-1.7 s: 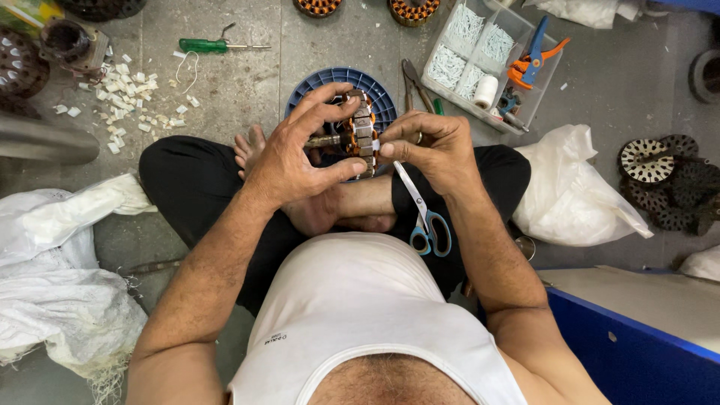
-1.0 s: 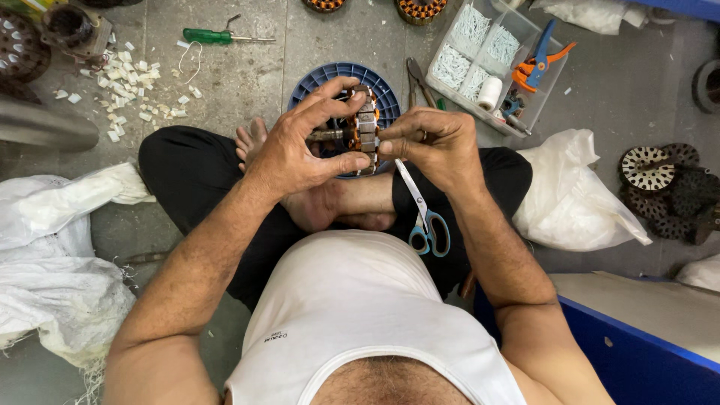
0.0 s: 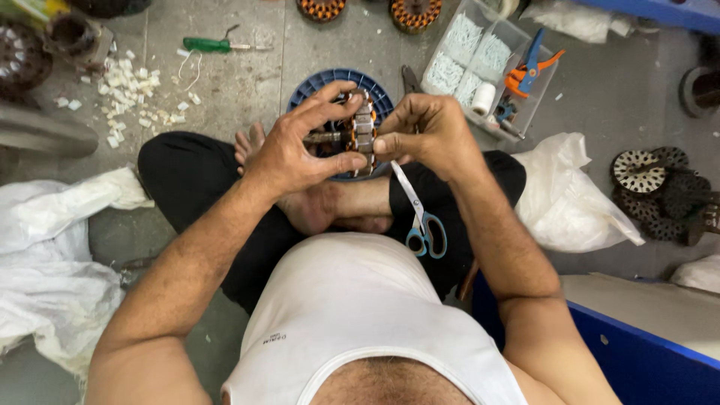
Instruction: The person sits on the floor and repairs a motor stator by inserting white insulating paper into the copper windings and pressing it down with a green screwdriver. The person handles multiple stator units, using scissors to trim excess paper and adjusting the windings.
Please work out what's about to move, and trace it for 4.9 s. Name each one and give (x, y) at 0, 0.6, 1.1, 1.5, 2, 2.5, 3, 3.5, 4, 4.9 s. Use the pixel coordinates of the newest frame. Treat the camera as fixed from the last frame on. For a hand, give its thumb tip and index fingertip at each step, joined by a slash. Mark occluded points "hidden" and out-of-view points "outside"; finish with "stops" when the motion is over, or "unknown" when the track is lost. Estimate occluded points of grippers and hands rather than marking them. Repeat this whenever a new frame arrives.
copper-wound stator with shaft: (360, 134) (362, 132) (363, 133) (354, 133) (367, 148) (370, 156) (367, 154) (358, 156) (371, 161) (359, 120)
blue-handled scissors: (420, 214) (420, 214) (420, 214) (420, 214) (420, 214) (420, 214) (420, 214) (426, 208) (426, 206) (412, 142)
left hand: (362, 169)/(358, 111) (355, 146)/(358, 109) (360, 164)/(355, 92) (327, 122)/(312, 73) (314, 138)/(313, 123) (321, 141)/(322, 130) (312, 132)/(316, 124) (306, 126)/(312, 121) (315, 132)/(322, 125) (350, 104)/(356, 82)
right hand: (377, 140)/(386, 130) (378, 139)/(388, 132) (422, 128)/(428, 122) (394, 141)/(393, 120) (385, 157)/(385, 148) (385, 168)/(388, 158) (386, 169)/(389, 157) (399, 188)/(413, 165) (409, 170)/(400, 149) (395, 104)/(391, 94)

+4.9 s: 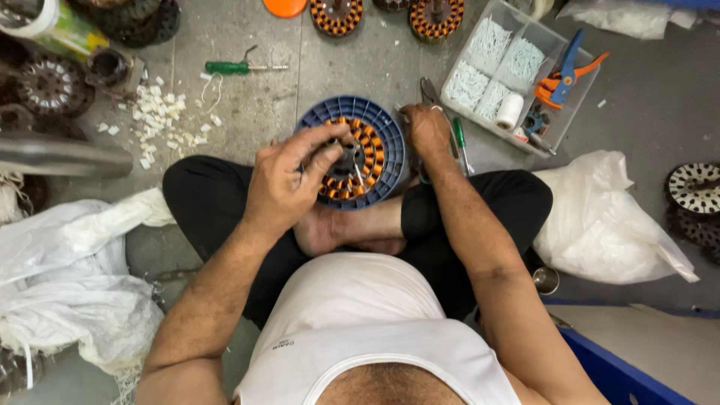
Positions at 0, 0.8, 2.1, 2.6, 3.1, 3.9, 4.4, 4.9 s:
copper-wound stator with shaft: (351, 158) (360, 166) hidden outside stops
blue-handled scissors: (423, 161) (424, 141) stops
blue plastic spool: (350, 152) (350, 152) (336, 151) (319, 137) (334, 138) (351, 125) (353, 136) (353, 148)
left hand: (336, 150)/(340, 129) (357, 170)/(358, 126) (336, 110)/(328, 87) (332, 111)/(319, 80) (337, 105)/(327, 75) (351, 95)/(349, 78) (356, 97)/(353, 80) (358, 106)/(348, 90)

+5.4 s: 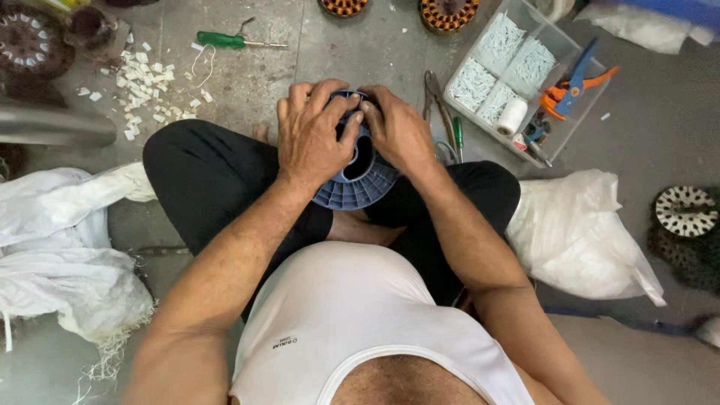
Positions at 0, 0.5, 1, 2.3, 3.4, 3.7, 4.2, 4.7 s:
second copper-wound stator: (343, 4) outside outside (411, 143) (460, 135) (460, 135) (424, 143) (435, 143)
blue plastic spool: (349, 151) (348, 144) (354, 139) (406, 139) stops
green-handled screwdriver: (458, 137) hidden hidden hidden hidden hidden (507, 103) (528, 144)
left hand: (359, 117)/(354, 102) (361, 113)/(354, 92) (376, 107)/(368, 88) (395, 162)/(386, 144) (417, 161)/(419, 149) (382, 123)/(376, 114) (411, 141)/(413, 116) (399, 130)/(395, 116)
right hand: (364, 105)/(366, 90) outside outside (399, 132)/(421, 115) (473, 107)/(478, 105) (482, 105)/(482, 109) (494, 109)/(513, 94) (496, 147)/(505, 130)

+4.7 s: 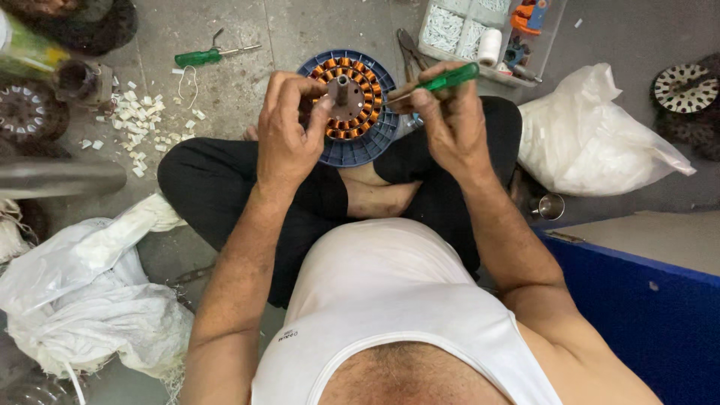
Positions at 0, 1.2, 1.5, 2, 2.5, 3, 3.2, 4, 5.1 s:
second copper-wound stator: (344, 99) (335, 95) stops
green-handled screwdriver: (439, 81) (396, 90) (392, 92) (363, 99) (359, 94) (371, 94) (370, 94) (361, 97) (378, 91)
left hand: (327, 100)/(319, 88) (353, 100)/(351, 91) (354, 100)/(352, 91) (340, 97)/(341, 88) (336, 97)/(339, 89) (342, 98)/(342, 86) (342, 97)/(343, 85) (338, 93)/(338, 83) (334, 91)/(338, 80)
right hand: (418, 93)/(424, 76) (371, 105)/(390, 82) (368, 105)/(386, 83) (357, 114)/(364, 86) (351, 108)/(361, 80) (350, 109)/(363, 84) (349, 108)/(363, 84) (347, 110)/(358, 86) (361, 108)/(374, 80)

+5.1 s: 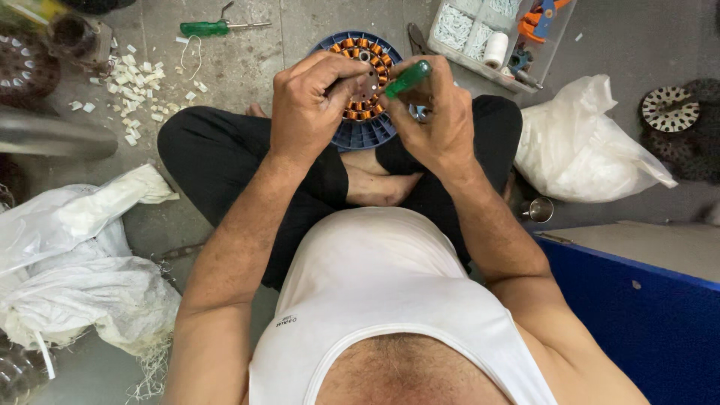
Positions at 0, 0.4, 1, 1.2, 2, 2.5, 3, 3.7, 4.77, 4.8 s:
green-handled screwdriver: (404, 81) (402, 92) (395, 96) (381, 97) (381, 95) (407, 82) (405, 89) (380, 96) (402, 120) (403, 123)
left hand: (360, 76)/(366, 65) (368, 74)/(369, 68) (363, 74)/(367, 64) (363, 74)/(365, 66) (341, 76)/(336, 52) (370, 116)/(363, 92) (373, 96)/(370, 85) (369, 95)/(367, 88) (272, 71)/(272, 63) (273, 74)/(273, 66)
right hand: (384, 97)/(402, 69) (388, 102)/(401, 78) (383, 108)/(395, 81) (377, 111)/(385, 85) (375, 109)/(386, 83) (392, 92)/(406, 72) (387, 100)/(403, 76) (370, 106)/(388, 84) (381, 120)/(393, 107) (381, 121)/(392, 109)

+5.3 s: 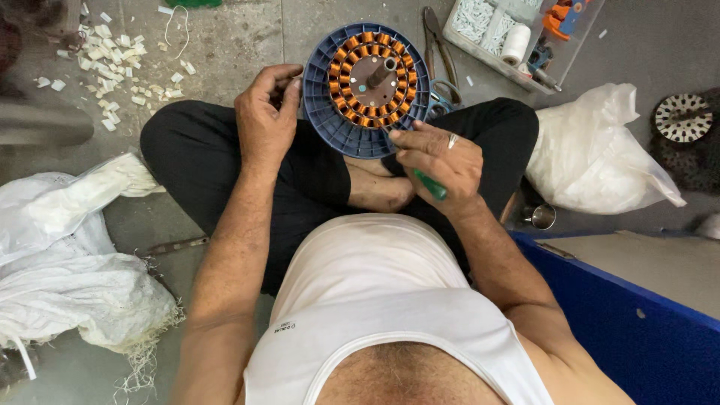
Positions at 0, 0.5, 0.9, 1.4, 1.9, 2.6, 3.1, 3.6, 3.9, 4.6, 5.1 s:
green-handled screwdriver: (422, 177) (432, 175) (455, 158) (436, 159) (430, 154) (426, 161) (427, 158) (429, 145) (429, 122) (461, 137) (478, 156)
left hand: (299, 80)/(297, 67) (298, 84)/(298, 71) (339, 107)/(329, 104) (361, 112)/(363, 95) (361, 114)/(362, 97) (357, 115)/(365, 97) (361, 114)/(359, 99) (361, 113)/(356, 97) (360, 105)/(355, 95) (367, 130)/(368, 100) (363, 125)/(353, 81)
right hand: (398, 151)/(404, 154) (398, 140)/(408, 145) (423, 134)/(437, 137) (407, 144)/(416, 141) (402, 141)/(409, 136) (398, 141)/(407, 142) (396, 141)/(407, 138) (399, 135)/(412, 130) (402, 116)/(413, 106) (435, 130)/(450, 123) (454, 154)/(466, 146)

